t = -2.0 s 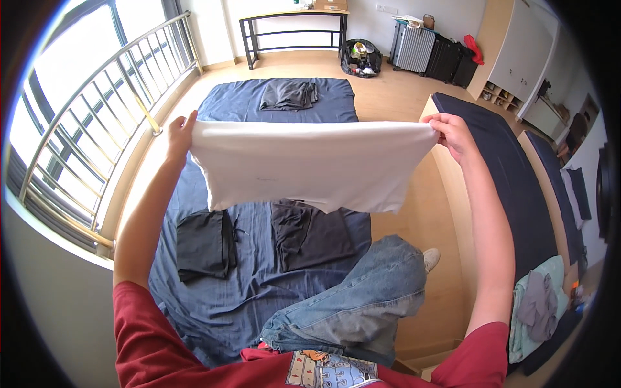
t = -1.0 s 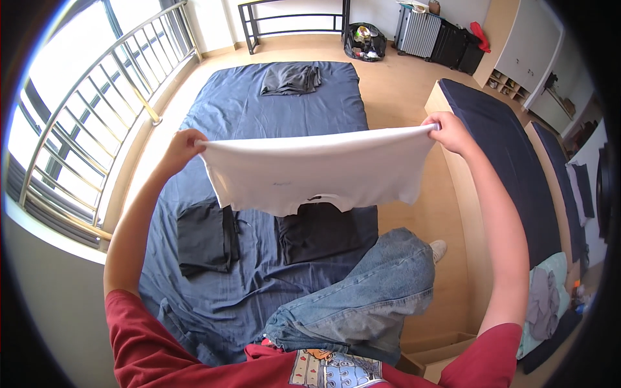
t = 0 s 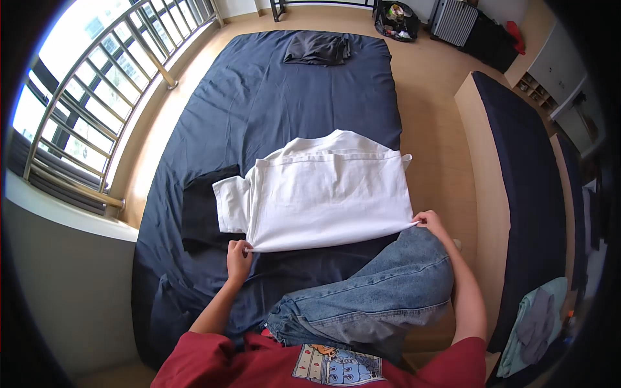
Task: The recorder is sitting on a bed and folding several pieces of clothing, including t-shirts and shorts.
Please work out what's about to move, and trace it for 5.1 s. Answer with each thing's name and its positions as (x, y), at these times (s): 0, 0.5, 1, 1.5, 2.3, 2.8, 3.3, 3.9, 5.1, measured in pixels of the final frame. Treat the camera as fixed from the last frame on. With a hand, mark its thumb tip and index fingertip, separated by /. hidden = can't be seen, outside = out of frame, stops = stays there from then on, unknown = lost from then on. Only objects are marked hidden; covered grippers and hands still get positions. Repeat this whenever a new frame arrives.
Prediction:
white t-shirt: (328, 196) (319, 195) (322, 187) (332, 165) (347, 148) (316, 168) (323, 197) stops
left hand: (250, 252)/(250, 248) (249, 234)/(241, 228) (326, 162)/(330, 141) (320, 120)/(323, 118) (276, 84)/(277, 81) (278, 225)/(279, 222) (276, 193)/(259, 191) (255, 203)/(256, 200) (265, 198)/(264, 203)
right hand: (414, 226)/(413, 221) (411, 214)/(408, 212) (324, 151)/(330, 142) (330, 214)/(335, 194) (424, 101)/(424, 97) (393, 212)/(391, 207) (394, 241)/(396, 235) stops

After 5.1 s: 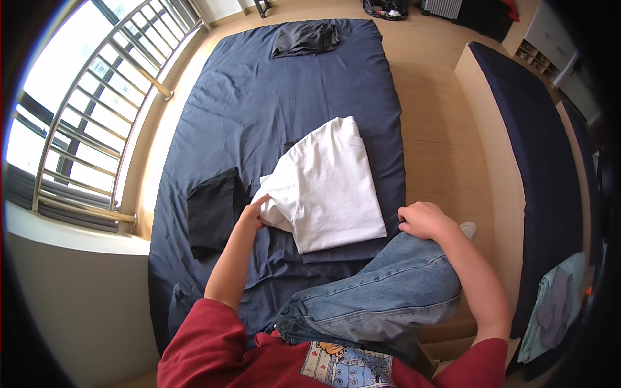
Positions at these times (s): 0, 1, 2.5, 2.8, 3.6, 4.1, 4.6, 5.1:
white t-shirt: (328, 188) (345, 185) (332, 250) stops
black shorts: (213, 211) (213, 211) (218, 210) (194, 185) (275, 112) (293, 123) (328, 176) (329, 175)
left hand: (270, 195)/(270, 200) (321, 202)/(310, 179) (201, 224)/(201, 220) (139, 170)/(139, 162) (117, 37)/(129, 25) (103, 58)/(115, 47) (241, 123)/(230, 110) (288, 243)/(284, 225)
right hand: (403, 227)/(406, 221) (405, 226)/(407, 220) (403, 226)/(407, 219) (376, 202)/(378, 193) (375, 153)/(377, 137) (485, 120)/(476, 103) (391, 169)/(393, 149) (346, 245)/(344, 234)

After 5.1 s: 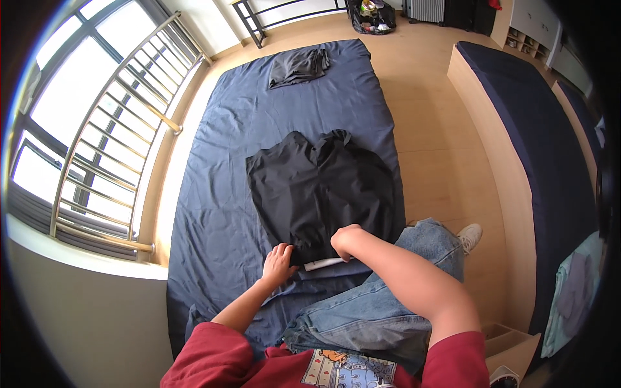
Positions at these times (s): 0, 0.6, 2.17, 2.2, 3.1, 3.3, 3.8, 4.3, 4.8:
black shorts: (322, 196) (320, 182) (305, 193) (305, 193) (312, 199) (309, 208) (304, 214) (286, 142) (313, 162)
left hand: (296, 264)/(291, 247) (253, 182)/(257, 169) (181, 158)/(195, 151) (182, 158)/(197, 153) (210, 181)/(213, 165) (207, 185)/(204, 175) (207, 187)/(210, 188) (183, 132)/(173, 126) (213, 107)/(219, 103)
right hand: (350, 261)/(349, 251) (327, 223)/(333, 209) (450, 104)/(434, 93) (449, 104)/(433, 94) (415, 126)/(413, 123) (430, 148)/(409, 131) (407, 148)/(423, 139) (422, 52)/(438, 52) (393, 58)/(395, 57)

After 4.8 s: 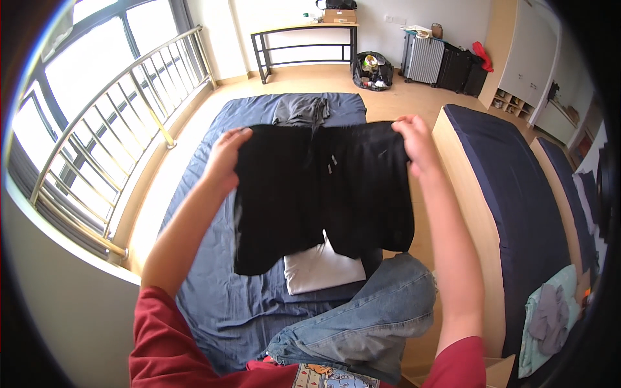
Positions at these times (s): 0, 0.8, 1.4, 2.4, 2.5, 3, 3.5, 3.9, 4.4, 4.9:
black shorts: (325, 192) (343, 241) (326, 225) (324, 215) (330, 242) (326, 219) (331, 240) (324, 228) stops
left hand: (248, 130)/(251, 128) (332, 201)/(320, 191) (293, 191)/(289, 174) (264, 160)/(288, 157) (283, 207)/(308, 210) (282, 215)/(287, 213) (279, 208)/(281, 207) (302, 253)/(292, 236) (353, 257)/(354, 238) (352, 267)/(363, 249)
right hand: (394, 122)/(395, 121) (340, 200)/(339, 187) (354, 199)/(359, 184) (380, 161)/(342, 176) (369, 191)/(347, 202) (373, 204)/(365, 199) (362, 188)/(357, 184) (378, 232)/(379, 233) (373, 225)/(371, 227) (368, 225)/(367, 228)

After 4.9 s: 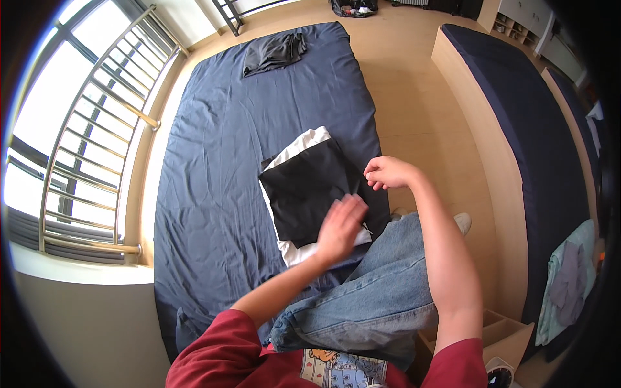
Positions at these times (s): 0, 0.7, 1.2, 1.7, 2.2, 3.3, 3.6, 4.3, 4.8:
white t-shirt: (299, 253) (299, 253) (299, 253) (299, 253) (321, 249) (163, 193) (224, 221) (203, 253) (203, 253)
black shorts: (309, 194) (309, 194) (309, 194) (313, 192) (313, 195) (178, 222) hidden hidden hidden
dark gray t-shirt: hidden hidden hidden hidden hidden (141, 215) (206, 247) (211, 246) (178, 235)
left hand: (355, 228)/(364, 206) (357, 222)/(350, 200) (330, 242)/(332, 237) (294, 206)/(281, 209) (300, 206)/(298, 203) (164, 236)/(150, 216) (239, 274)/(229, 261) (213, 273)/(196, 273) (151, 237)/(154, 230)
right hand: (367, 175)/(367, 179) (355, 201)/(357, 200) (379, 176)/(378, 180) (379, 187)/(379, 190) (379, 189)/(379, 191) (377, 188)/(378, 190) (381, 190)/(383, 191) (383, 189)/(384, 190) (368, 191)/(368, 189)

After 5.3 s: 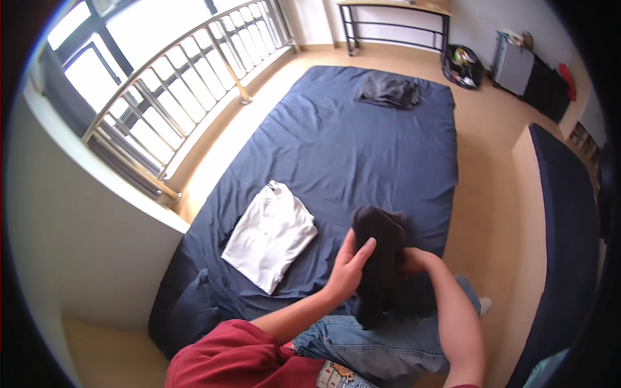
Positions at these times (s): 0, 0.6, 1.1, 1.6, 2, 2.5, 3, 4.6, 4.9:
dark gray t-shirt: (380, 257) (388, 272) (401, 267) (362, 254) (378, 225) (379, 246) (389, 241) (306, 253) (314, 249)
left hand: (373, 241)/(371, 222) (380, 265)/(382, 240) (403, 294)/(403, 246) (337, 231)/(338, 208) (289, 195)/(295, 187) (355, 277)/(362, 285) (376, 260)/(381, 255) (250, 224)/(249, 198) (240, 227)/(267, 202)
right hand: (393, 271)/(391, 257) (396, 248)/(397, 233) (388, 265)/(380, 263) (416, 226)/(417, 227) (454, 219)/(452, 223) (416, 256)/(418, 256) (391, 256)/(394, 258) (377, 249)/(381, 255) (363, 235)/(351, 258)

